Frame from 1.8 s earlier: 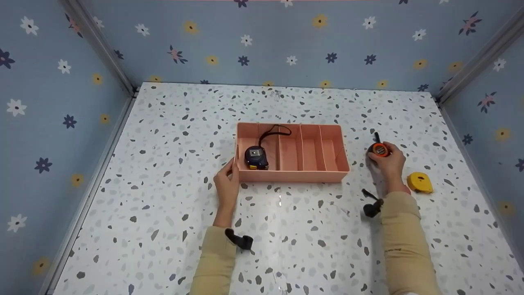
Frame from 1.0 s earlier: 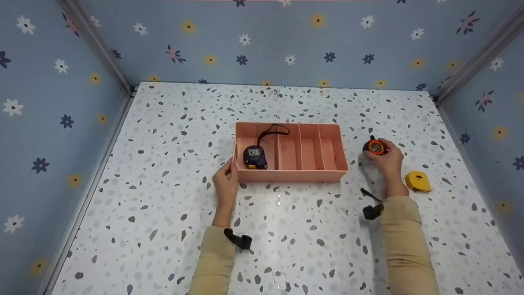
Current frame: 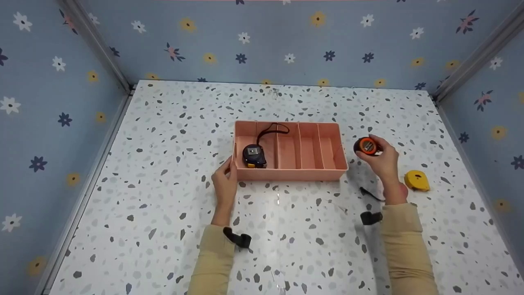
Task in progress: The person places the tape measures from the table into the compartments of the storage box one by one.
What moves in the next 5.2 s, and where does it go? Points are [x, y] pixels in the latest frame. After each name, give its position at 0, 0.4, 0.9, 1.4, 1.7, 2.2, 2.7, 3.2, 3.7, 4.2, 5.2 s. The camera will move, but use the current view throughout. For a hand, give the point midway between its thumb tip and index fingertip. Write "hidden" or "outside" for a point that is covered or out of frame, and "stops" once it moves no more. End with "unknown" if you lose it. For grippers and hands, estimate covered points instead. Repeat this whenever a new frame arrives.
orange and black tape measure: [366, 147] [360, 146] [349, 147] [336, 149] [328, 150] [317, 151] [307, 149] [298, 147] [293, 145] [289, 145] [287, 147]
right hand: [358, 139] [351, 139] [341, 141] [328, 143] [320, 144] [309, 145] [299, 144] [290, 142] [284, 140] [281, 140] [278, 143]

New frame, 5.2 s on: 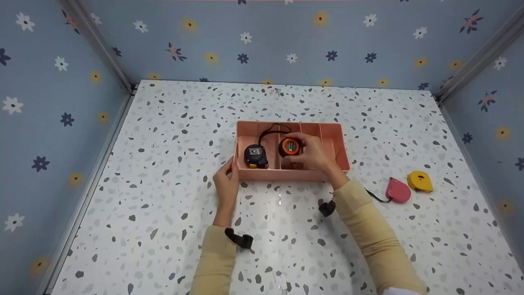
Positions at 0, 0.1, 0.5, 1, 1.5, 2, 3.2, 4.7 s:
right hand: [280, 144] [281, 143] [281, 145] [280, 147] [278, 149] [277, 150] [277, 156] [277, 151]

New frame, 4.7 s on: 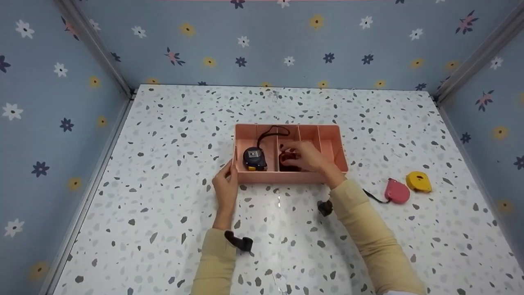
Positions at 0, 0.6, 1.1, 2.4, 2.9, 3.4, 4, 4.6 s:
right hand: [275, 153] [287, 150] [302, 153] [350, 165] [366, 172] [380, 177] [389, 180] [391, 181]

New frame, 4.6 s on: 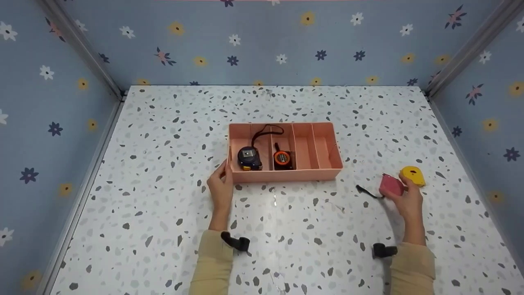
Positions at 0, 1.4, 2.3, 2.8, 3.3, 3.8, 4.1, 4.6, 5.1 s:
pink tape measure: [391, 186] [390, 186] [386, 179] [379, 176] [370, 172] [359, 168] [352, 166] [342, 161] [330, 157]
right hand: [385, 176] [384, 178] [379, 172] [370, 169] [362, 166] [350, 163] [343, 161] [333, 157] [322, 153]

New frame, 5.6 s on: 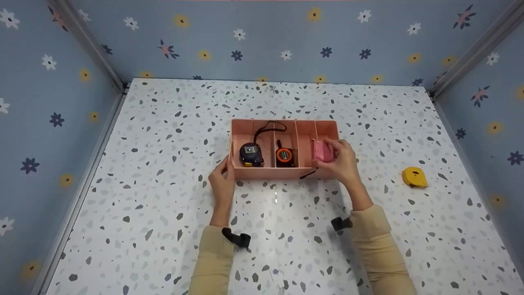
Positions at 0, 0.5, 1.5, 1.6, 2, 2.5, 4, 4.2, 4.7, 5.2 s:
pink tape measure: [323, 151] [315, 146] [309, 144] [308, 144] [308, 144] [308, 145] [306, 147] [306, 148] [306, 150] [306, 153]
right hand: [314, 146] [306, 141] [299, 140] [298, 139] [298, 140] [299, 142] [295, 143] stops

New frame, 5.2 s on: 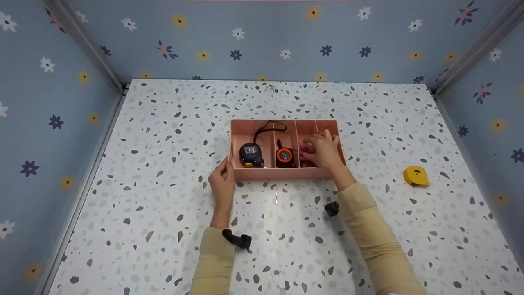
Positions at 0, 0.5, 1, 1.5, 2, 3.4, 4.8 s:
right hand: [295, 144] [301, 143] [311, 140] [331, 142] [347, 147] [394, 156] [410, 167]

